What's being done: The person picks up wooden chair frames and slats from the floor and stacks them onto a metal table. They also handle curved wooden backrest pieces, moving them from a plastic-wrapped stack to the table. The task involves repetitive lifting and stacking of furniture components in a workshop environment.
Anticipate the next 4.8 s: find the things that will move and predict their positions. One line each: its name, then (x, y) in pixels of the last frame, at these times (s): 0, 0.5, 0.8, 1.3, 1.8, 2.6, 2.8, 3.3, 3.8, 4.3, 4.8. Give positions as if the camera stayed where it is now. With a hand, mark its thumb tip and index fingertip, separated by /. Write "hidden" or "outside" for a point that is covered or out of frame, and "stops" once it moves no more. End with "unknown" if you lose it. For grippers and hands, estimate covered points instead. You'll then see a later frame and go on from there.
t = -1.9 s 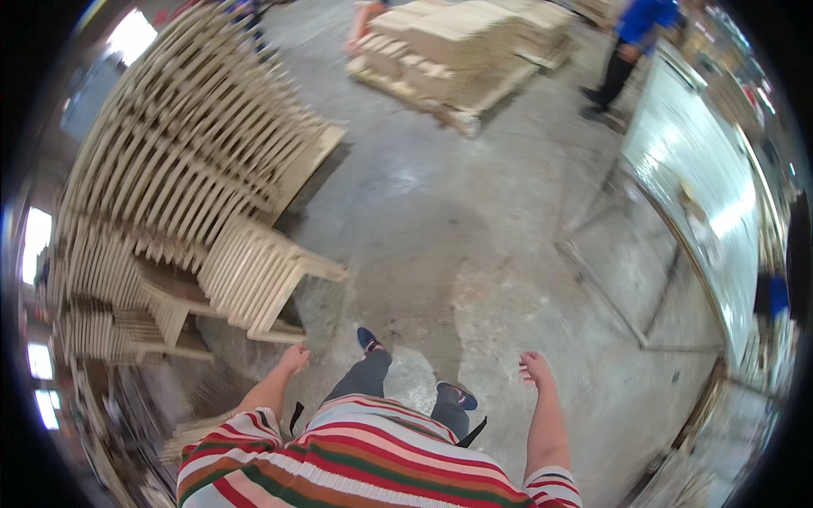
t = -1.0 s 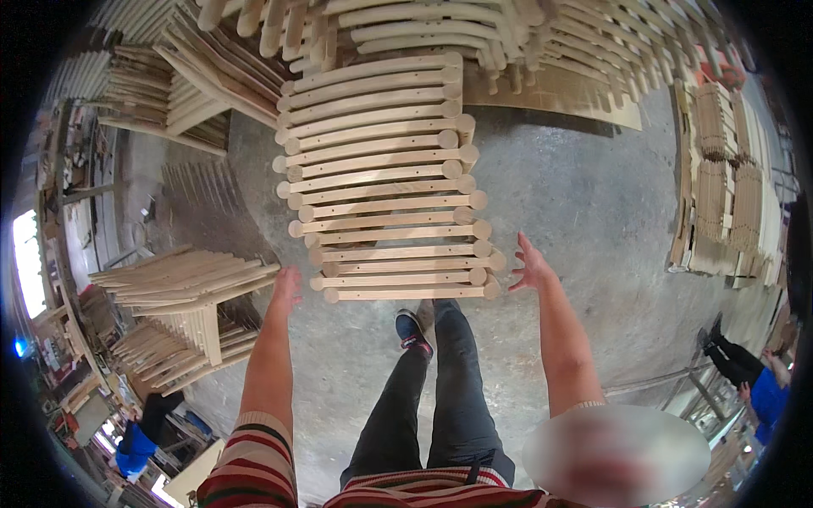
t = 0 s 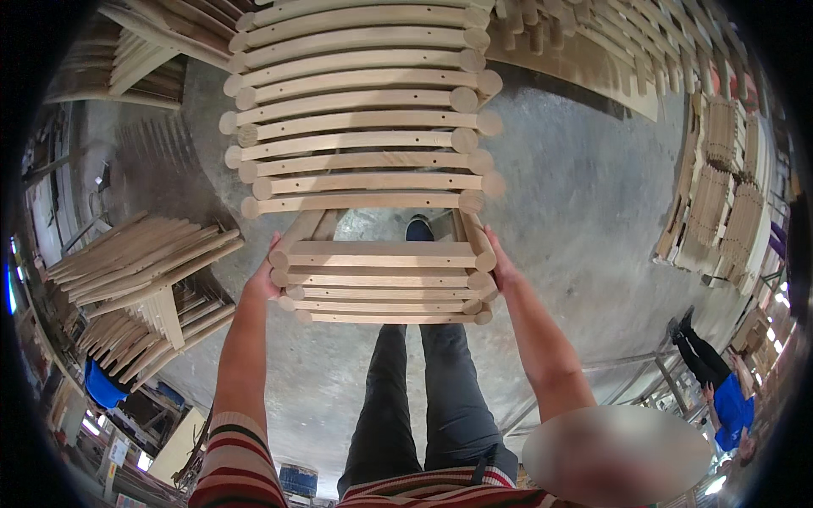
first bundle of U-shaped wooden chair frames: (384, 279) (388, 335) (393, 380) (474, 468) (487, 502) (527, 491) (536, 485) (534, 482) (545, 506) stops
left hand: (276, 233)/(302, 241) (286, 305)/(316, 304) (332, 376)/(357, 362) outside/(521, 492) outside outside/(559, 502) (567, 506)/(568, 496) (564, 503)/(566, 493) (503, 503)/(507, 497) (471, 506)/(471, 496) (386, 484)/(382, 476)
right hand: (488, 225)/(460, 241) (507, 313)/(481, 316) (516, 431)/(503, 407) outside outside outside outside outside/(526, 506) outside outside/(531, 506) (513, 501)/(520, 478)

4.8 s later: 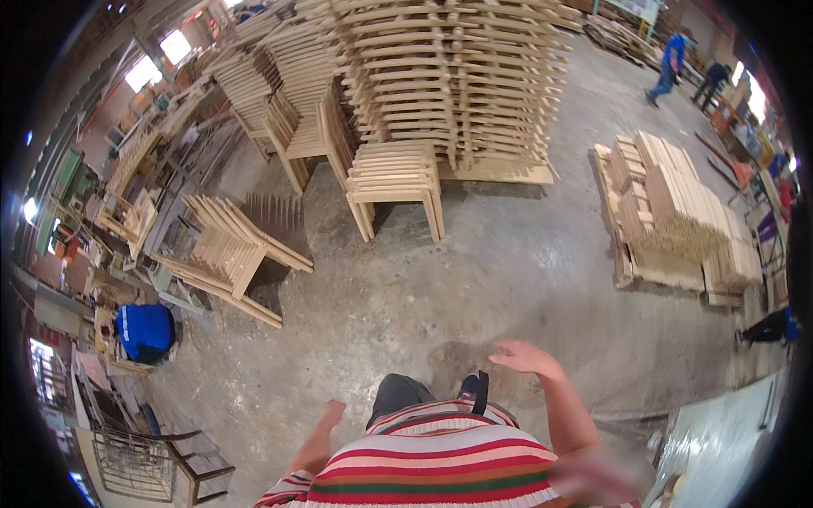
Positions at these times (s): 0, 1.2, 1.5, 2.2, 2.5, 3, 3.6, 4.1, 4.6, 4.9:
second bundle of U-shaped wooden chair frames: (394, 187) (394, 187) (390, 197) (387, 219) (370, 237) (391, 302) outside outside hidden hidden
left hand: (354, 404)/(353, 402) (342, 184)/(344, 202) (347, 194)/(355, 210) (349, 211)/(355, 229) (328, 222)/(335, 237) (358, 219)/(365, 231) (512, 450)/(522, 440) outside unknown
right hand: (493, 360)/(497, 345) (439, 179)/(443, 201) (441, 188)/(435, 206) (443, 210)/(434, 229) (438, 240)/(426, 256) (442, 380)/(437, 368) outside unknown

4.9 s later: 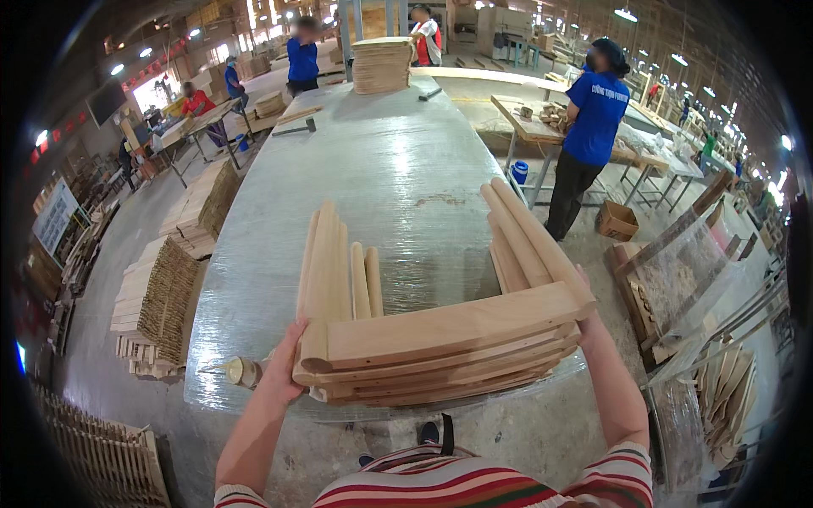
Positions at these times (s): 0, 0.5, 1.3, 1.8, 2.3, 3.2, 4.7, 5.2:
second bundle of U-shaped wooden chair frames: (445, 333) (464, 335) (470, 308) (468, 299) (475, 359) stops
left hand: (301, 318)/(324, 319) (339, 325)/(343, 319) (363, 316)/(352, 287) (366, 318)/(357, 289) (353, 435)/(337, 404) outside outside outside
right hand: (581, 264)/(550, 270) (594, 283)/(562, 294) (569, 269)/(554, 254) (546, 254)/(539, 248) (528, 311)/(534, 284) outside (161, 501)/(174, 500) (165, 506)/outside

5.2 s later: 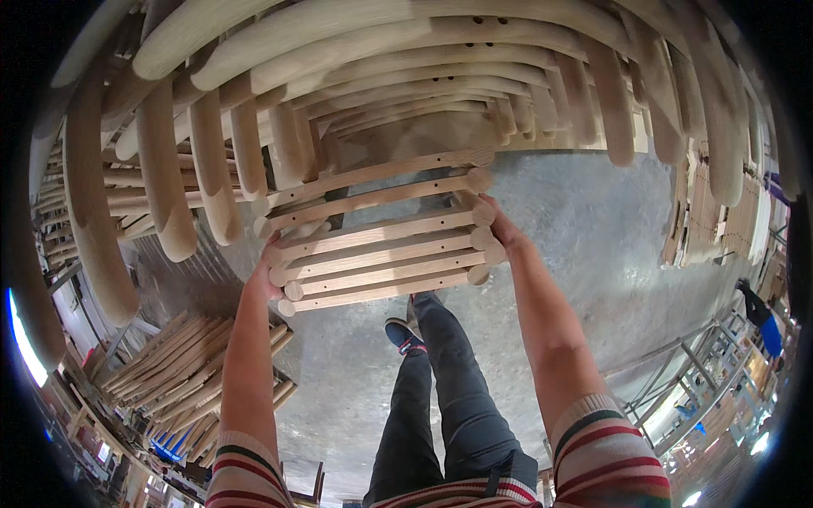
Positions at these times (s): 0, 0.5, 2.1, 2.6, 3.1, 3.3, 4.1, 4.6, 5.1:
third bundle of U-shaped wooden chair frames: (384, 258) (419, 397) outside outside outside outside hidden hidden hidden
left hand: (275, 231)/(306, 242) (293, 361)/(318, 351) outside outside (645, 506)/(641, 499) (646, 503)/(645, 493) outside/(562, 507) outside/(462, 503) (440, 497)/(436, 492)
right hand: (483, 189)/(461, 202) (514, 330)/(489, 331) outside outside outside outside outside outside outside

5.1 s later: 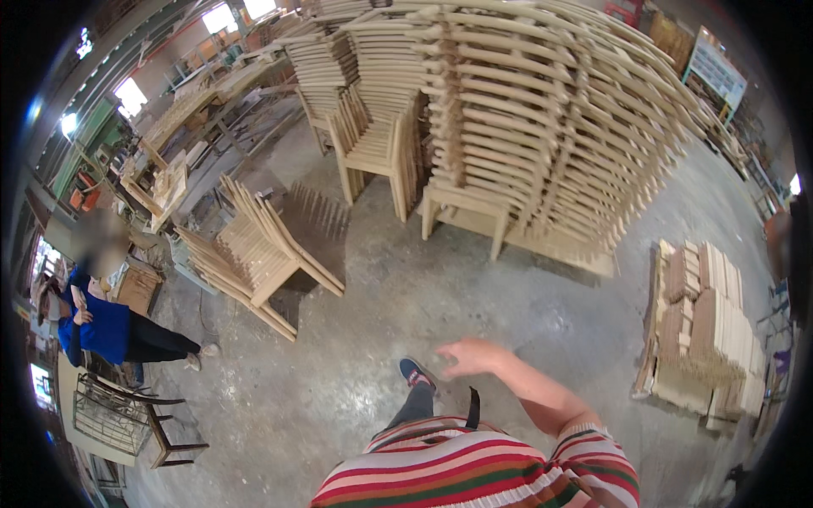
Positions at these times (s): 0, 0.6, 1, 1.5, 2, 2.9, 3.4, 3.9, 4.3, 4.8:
pair of U-shaped wooden chair frames: (466, 206) (466, 206) (462, 201) (455, 222) (455, 246) (426, 444) outside hidden hidden hidden
left hand: (354, 465)/(351, 465) (355, 311)/(350, 317) (390, 313)/(386, 323) (394, 294)/(390, 303) (376, 234)/(383, 245) (476, 391)/(468, 392) outside unknown
right hand: (448, 376)/(441, 351) (471, 242)/(469, 229) (476, 206)/(479, 191) (468, 229)/(472, 217) (459, 254)/(466, 247) (406, 460)/(426, 467) outside unknown

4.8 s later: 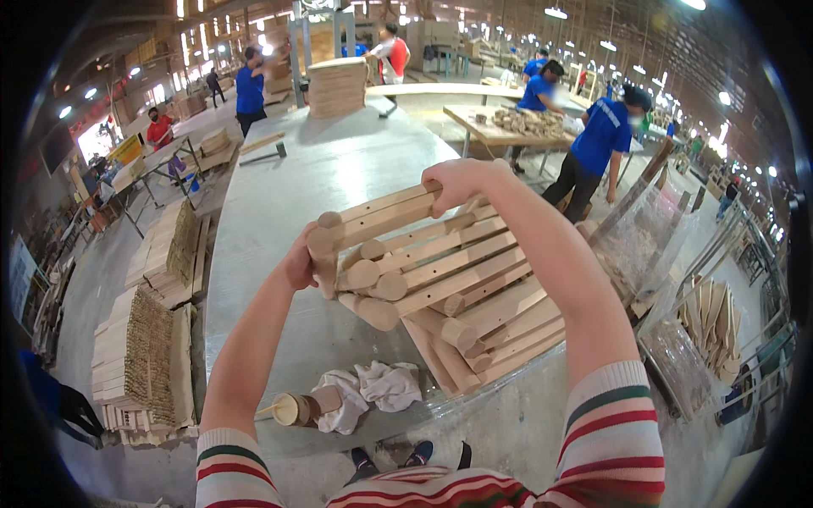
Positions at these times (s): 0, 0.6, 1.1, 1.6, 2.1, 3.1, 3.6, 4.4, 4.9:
third bundle of U-shaped wooden chair frames: (438, 264) (440, 298) (452, 312) (457, 280) (554, 341) hidden hidden hidden hidden
pair of U-shaped wooden chair frames: (394, 213) (394, 223) (421, 222) (425, 208) (555, 303) hidden hidden hidden hidden
left hand: (309, 217)/(326, 227) (330, 283)/(321, 279) (339, 281)/(327, 280) (349, 268)/(336, 265) (385, 332)/(378, 312) unknown
right hand: (432, 215)/(427, 187) (437, 222)/(427, 187) (465, 212)/(458, 180) (481, 203)/(472, 167) (535, 431)/(546, 417) unknown

